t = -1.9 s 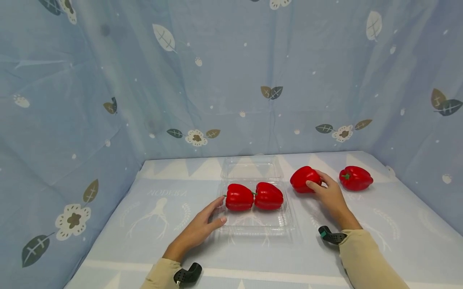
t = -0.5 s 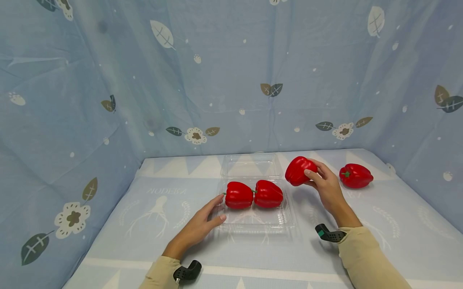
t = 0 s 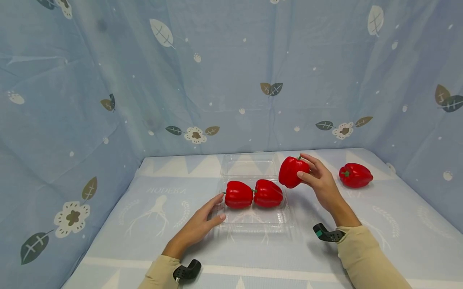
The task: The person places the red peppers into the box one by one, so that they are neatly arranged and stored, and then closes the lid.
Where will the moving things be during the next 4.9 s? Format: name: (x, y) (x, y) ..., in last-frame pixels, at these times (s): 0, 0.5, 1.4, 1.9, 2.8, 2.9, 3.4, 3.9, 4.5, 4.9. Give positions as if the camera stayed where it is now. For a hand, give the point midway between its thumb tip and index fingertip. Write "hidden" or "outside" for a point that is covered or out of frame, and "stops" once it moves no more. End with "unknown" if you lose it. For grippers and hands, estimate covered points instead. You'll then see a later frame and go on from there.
red bell pepper: (293, 172) (285, 175) (269, 179) (257, 185) (244, 201) (243, 203) (240, 207) (239, 209) stops
right hand: (298, 162) (288, 169) (272, 172) (258, 178) (243, 195) (241, 197) (238, 205) (235, 209) stops

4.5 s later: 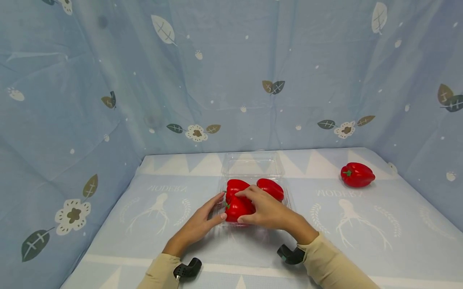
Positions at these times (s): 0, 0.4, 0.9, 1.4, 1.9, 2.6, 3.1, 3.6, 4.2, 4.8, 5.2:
right hand: (235, 209) (235, 208) (234, 209) (234, 209) (235, 209) (245, 202) (283, 183) (322, 174) (351, 169) (358, 170) (354, 170)

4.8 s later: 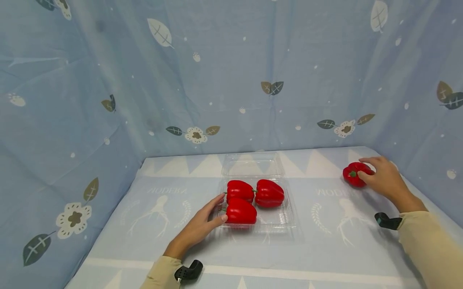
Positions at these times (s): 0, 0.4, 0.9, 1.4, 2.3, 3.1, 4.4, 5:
red bell pepper: (357, 174) (355, 175) (356, 175) (355, 172) (344, 171) (336, 180) (320, 181) (314, 182)
right hand: (358, 169) (354, 170) (356, 171) (357, 169) (348, 168) (335, 170) (325, 170) (318, 172)

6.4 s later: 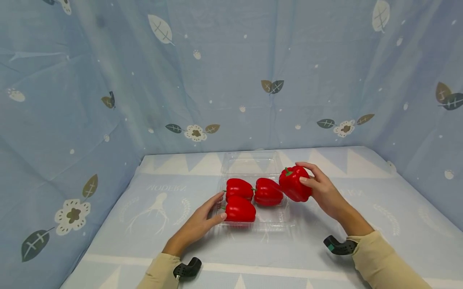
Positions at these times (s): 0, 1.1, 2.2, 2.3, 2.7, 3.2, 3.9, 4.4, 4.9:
red bell pepper: (296, 184) (282, 193) (274, 205) (274, 206) stops
right hand: (297, 172) (280, 188) (267, 205) (267, 206) (267, 208) (268, 208) (267, 211) (278, 184) (290, 169)

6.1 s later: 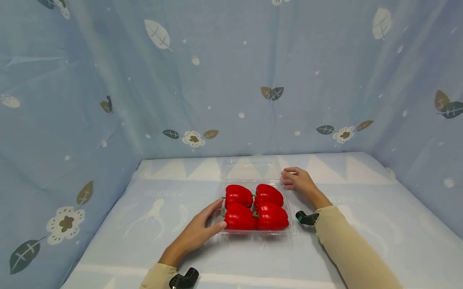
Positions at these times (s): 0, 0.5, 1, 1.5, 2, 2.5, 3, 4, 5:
clear plastic box with hinged lid: (254, 197) (254, 198) (254, 196) (255, 194) (255, 190) (255, 188) (255, 189) (257, 195) (257, 201)
right hand: (282, 171) (280, 173) (281, 168) (282, 164) (283, 163) (283, 163) (284, 160) (290, 164) (289, 177)

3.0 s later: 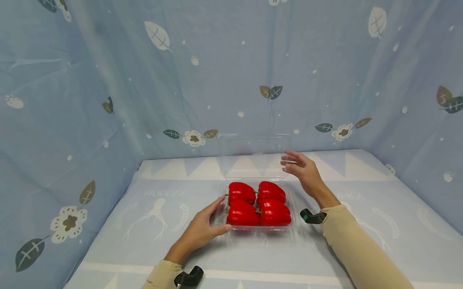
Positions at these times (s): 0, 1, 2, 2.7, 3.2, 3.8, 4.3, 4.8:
clear plastic box with hinged lid: (255, 186) (257, 192) (257, 198) stops
right hand: (284, 158) (289, 162) (288, 174) (285, 189) (285, 192) (287, 193) (291, 198) (294, 203)

